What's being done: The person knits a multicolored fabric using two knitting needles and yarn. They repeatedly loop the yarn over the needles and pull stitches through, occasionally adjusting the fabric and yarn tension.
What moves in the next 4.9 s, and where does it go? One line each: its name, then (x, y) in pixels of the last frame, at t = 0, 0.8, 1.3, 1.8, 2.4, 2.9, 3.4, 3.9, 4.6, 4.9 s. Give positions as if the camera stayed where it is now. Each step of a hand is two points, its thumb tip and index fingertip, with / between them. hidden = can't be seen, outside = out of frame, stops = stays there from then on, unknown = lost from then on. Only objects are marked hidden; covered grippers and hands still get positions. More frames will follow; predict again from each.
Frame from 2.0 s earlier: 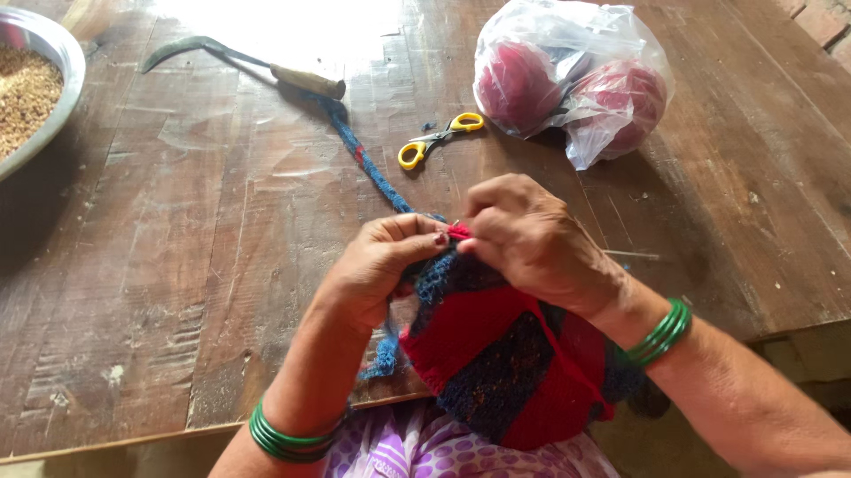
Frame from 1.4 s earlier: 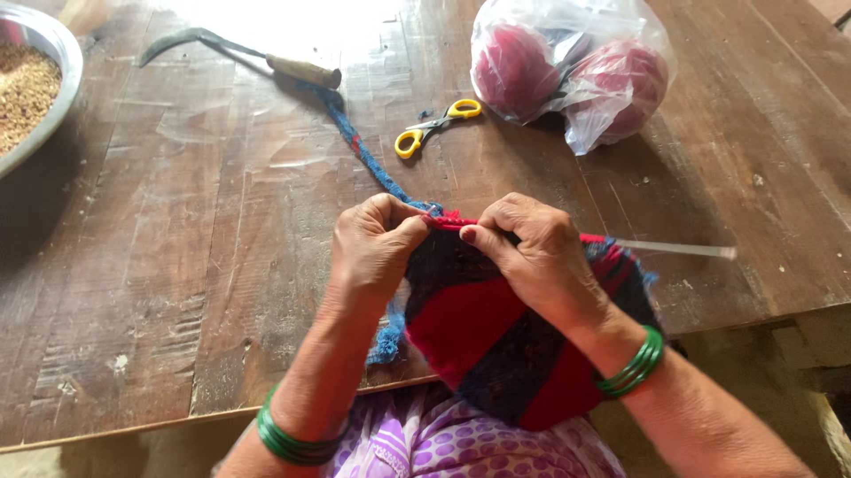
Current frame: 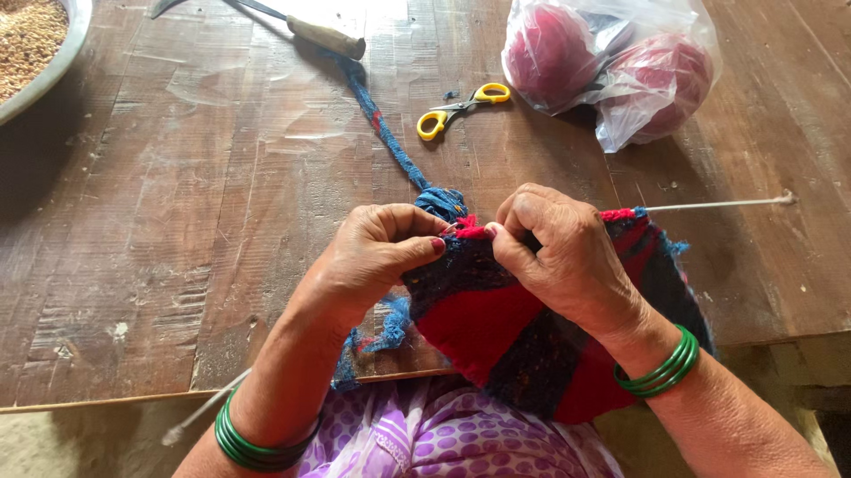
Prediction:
red and blue knitted fabric: (539, 325) (516, 337) (505, 330) (515, 320) (527, 327) (508, 334) (511, 329) (503, 341) (530, 330) (527, 326)
long metal knitting needle: (632, 212) (595, 235) (488, 215) (527, 228) (539, 236) (524, 234) (518, 236) (497, 241) (633, 253) (637, 278)
long metal knitting needle: (226, 390) (448, 224) (432, 211) (462, 231) (475, 241) (470, 238) (472, 241) (395, 295) (280, 374) (339, 349)
red yarn strand: (472, 232) (476, 230) (491, 214) (504, 213) (517, 224) (501, 255) (511, 245) (474, 269) (472, 226) (477, 202)
left hand: (443, 244)/(453, 238) (448, 236)/(454, 234) (440, 219)/(447, 216) (453, 246)/(464, 239) (471, 250)/(483, 242) (466, 248)/(477, 240) (471, 251)/(482, 243) (471, 257)/(482, 253) (439, 224)/(440, 227) (455, 205)/(452, 202)
right hand: (493, 231)/(520, 240) (464, 242)/(464, 210) (494, 226)/(480, 216) (521, 186)/(515, 187) (528, 193)/(555, 203) (503, 288)/(532, 282) (530, 235)/(551, 247) (464, 295)/(489, 273) (490, 239)/(505, 238) (496, 206)/(516, 219)

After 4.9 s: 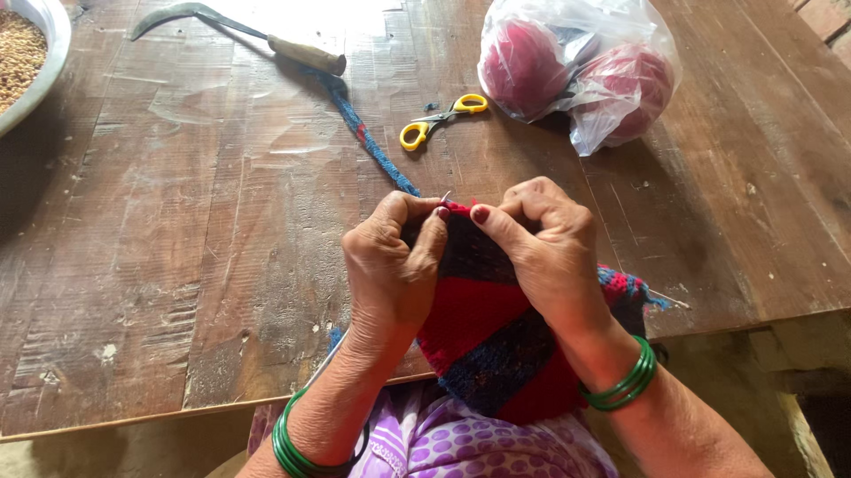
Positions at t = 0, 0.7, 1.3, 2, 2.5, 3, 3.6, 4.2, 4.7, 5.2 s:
red and blue knitted fabric: (512, 325) (497, 322) (513, 322) (491, 330) (496, 330) (504, 348) (498, 330) stops
long metal knitting needle: (612, 275) (581, 257) (607, 234) (580, 239) (463, 228) (615, 241) (590, 233) (603, 286) (613, 264) (605, 255)
long metal knitting needle: (330, 356) (239, 409) (427, 228) (441, 222) (429, 224) (427, 233) (425, 243) (325, 365) (289, 386) (426, 226)
red yarn strand: (460, 208) (469, 215) (468, 218) (449, 221) (466, 225) (461, 235) (454, 247) (456, 217) (537, 309) (480, 214)
left hand: (439, 211)/(436, 208) (451, 224)/(467, 220) (418, 242)/(431, 234) (436, 238)/(441, 236) (419, 237)/(429, 232) (460, 249)/(470, 252) (415, 247)/(426, 246) (445, 227)/(441, 218) (450, 244)/(450, 235) (419, 239)/(434, 228)
right hand: (478, 212)/(497, 223) (484, 202)/(498, 216) (469, 227)/(483, 236) (459, 230)/(476, 240) (482, 222)/(481, 237) (436, 268)/(459, 255) (472, 258)/(480, 251) (470, 211)/(483, 227) (466, 213)/(487, 234) (472, 223)/(493, 241)

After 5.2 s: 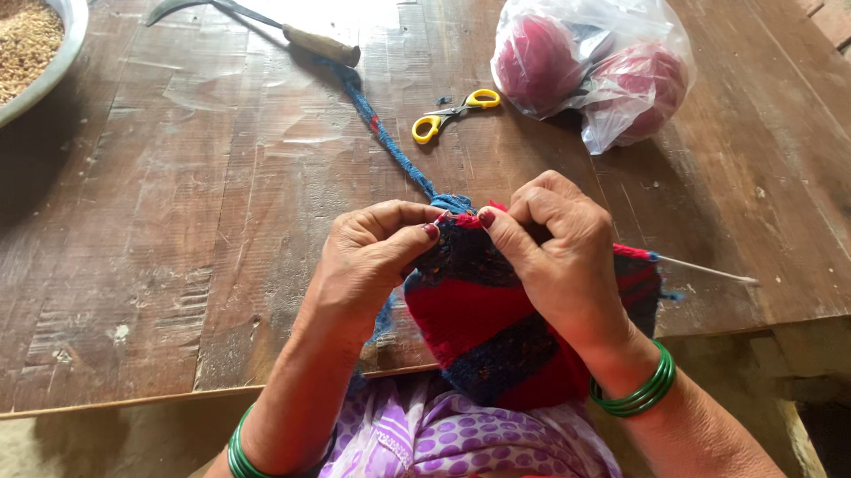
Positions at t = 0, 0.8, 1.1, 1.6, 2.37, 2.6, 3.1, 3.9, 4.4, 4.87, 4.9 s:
red and blue knitted fabric: (512, 319) (503, 329) (494, 321) (503, 320) (510, 319) (522, 316) (562, 292) (466, 295) (468, 293) (463, 287) (464, 288)
long metal knitting needle: (622, 251) (599, 230) (601, 240) (526, 236) (505, 240) (519, 237) (535, 222) (495, 221) (459, 214) (469, 208) (475, 208)
long metal knitting needle: (440, 218) (422, 205) (415, 200) (455, 234) (448, 240) (441, 241) (380, 224) (350, 214) (337, 205) stops
small blue yarn ball: (451, 204) (451, 204) (451, 204) (451, 204) (451, 204) (451, 204) (451, 204) (451, 204) (433, 199) (484, 132) (484, 132)
red yarn strand: (496, 207) (465, 224) (542, 314) (491, 217) (501, 241) (503, 226) (455, 238) (447, 273) stops
left hand: (433, 231)/(447, 220) (451, 235)/(457, 227) (412, 211)/(420, 207) (446, 243)/(455, 239) (442, 247)/(452, 246) (440, 245)/(450, 244) (384, 232)/(390, 228) (356, 218)/(360, 220) (340, 208)/(344, 211) stops
right hand: (487, 215)/(508, 234) (473, 215)/(495, 232) (471, 244)/(489, 239) (513, 184)/(511, 193) (530, 228)/(540, 233) (529, 187)/(534, 224) (468, 270)/(474, 237) (464, 292)/(466, 235) (480, 199)/(457, 186) (488, 212)/(490, 151) (483, 242)/(486, 169)

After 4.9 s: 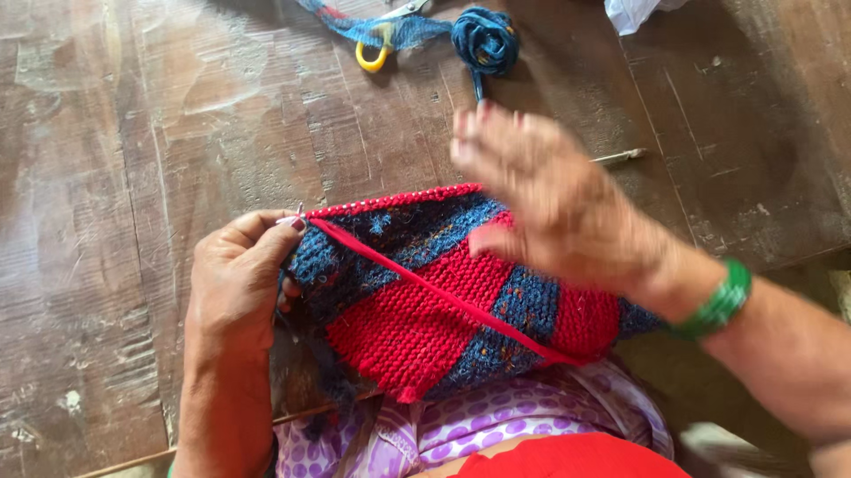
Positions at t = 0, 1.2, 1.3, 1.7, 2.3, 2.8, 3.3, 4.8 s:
red and blue knitted fabric: (465, 289) (464, 287) (470, 281) (493, 338) (472, 325) (476, 332) (493, 332) (501, 354)
long metal knitting needle: (465, 187) (471, 177) (473, 177) (545, 204) (469, 220) (483, 228) (455, 211) (607, 234)
long metal knitting needle: (287, 220) hidden hidden (337, 195) hidden hidden (363, 210) (374, 247)
red yarn strand: (432, 289) (432, 289) (432, 289) (401, 215) (404, 183) (425, 189) (422, 206) (428, 242)
left hand: (295, 224)/(304, 222) (301, 185)/(309, 190) (298, 188)/(308, 190) (347, 206)/(355, 205) (340, 193)/(352, 191) (342, 214)/(349, 208) (358, 220)/(370, 214) (369, 255)/(382, 247)
right hand: (476, 250)/(466, 152) (530, 260)/(532, 166) (565, 204)/(584, 118) (422, 269)/(436, 237) (428, 183)/(452, 179) (471, 220)/(496, 215) (450, 207)/(460, 208) (460, 279)/(530, 274)

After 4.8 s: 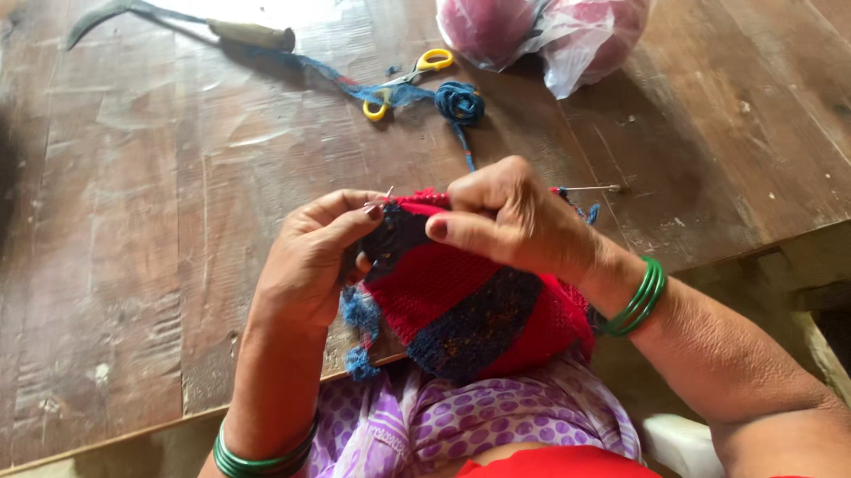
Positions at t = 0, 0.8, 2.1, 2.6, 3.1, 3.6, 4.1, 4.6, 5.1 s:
red and blue knitted fabric: (479, 292) (473, 291) (472, 298) (464, 312) (457, 308) (482, 293) (471, 291) (489, 294) (511, 294)
long metal knitting needle: (558, 190) (513, 198) (452, 209) (579, 209) (486, 207) (552, 206) (549, 221) (549, 200) (532, 170)
long metal knitting needle: (376, 203) (342, 198) (390, 214) (386, 215) (382, 215) (234, 417) (270, 367) (368, 204) (178, 421)
red yarn strand: (420, 210) (385, 196) (424, 199) (527, 290) (422, 211) (397, 191) (403, 176) (403, 199) (397, 228)
left hand: (373, 208)/(383, 205) (345, 205)/(355, 198) (384, 224)/(394, 217) (407, 234)/(412, 226) (364, 217)/(390, 214) (367, 193)/(368, 200) (387, 194)/(388, 181) (361, 221)/(376, 205) (373, 247)/(383, 237)
right hand: (445, 218)/(501, 224) (423, 189)/(435, 183) (416, 172)/(438, 177) (352, 222)/(385, 204) (421, 230)/(432, 221) (407, 199)/(425, 200) (411, 175)/(429, 182) (409, 201)/(424, 206) (402, 227)/(418, 223)

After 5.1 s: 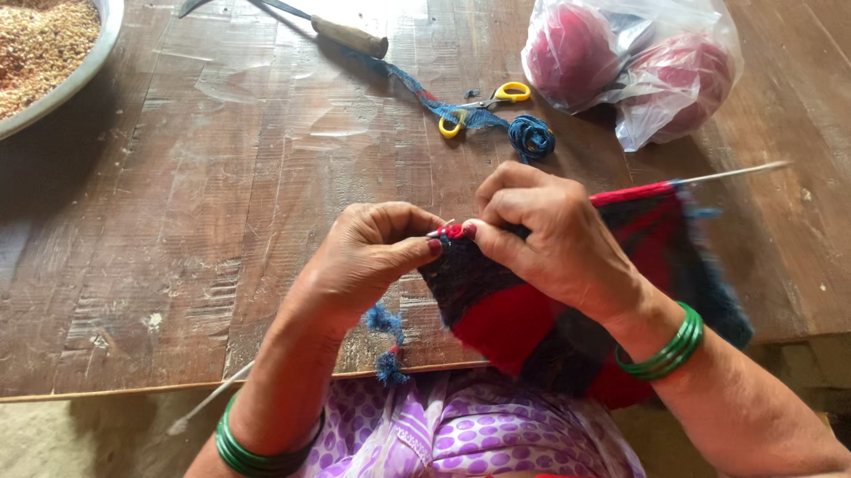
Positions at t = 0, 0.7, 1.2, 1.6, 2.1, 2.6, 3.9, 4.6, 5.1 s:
red and blue knitted fabric: (572, 312) (543, 342) (541, 325) (538, 319) (536, 312) (564, 317) (529, 326) (537, 322) (542, 314)
long metal knitting needle: (618, 197) (635, 220) (624, 212) (633, 246) (637, 234) (647, 211) (626, 223) (628, 269) (640, 225)
long metal knitting needle: (233, 380) (370, 277) (455, 213) (344, 337) (455, 191) (224, 391) (455, 214) (448, 210) (443, 207)
red yarn strand: (455, 231) (575, 338) (481, 223) (481, 187) (483, 188) (498, 209) (483, 223) (480, 193) (510, 190)
left hand: (436, 245)/(446, 237) (477, 226)/(483, 228) (439, 221)/(449, 222) (448, 187)/(444, 190) (456, 199)/(466, 189) (431, 235)/(443, 226) (440, 219)/(456, 215) (461, 199)/(460, 190) (434, 222)/(445, 209)
right hand: (475, 230)/(491, 229) (441, 245)/(467, 235) (501, 238)/(513, 229) (495, 201)/(515, 207) (507, 187)/(527, 202) (494, 221)/(514, 223) (497, 237)/(517, 230) (501, 194)/(515, 210) (503, 203)/(521, 214)

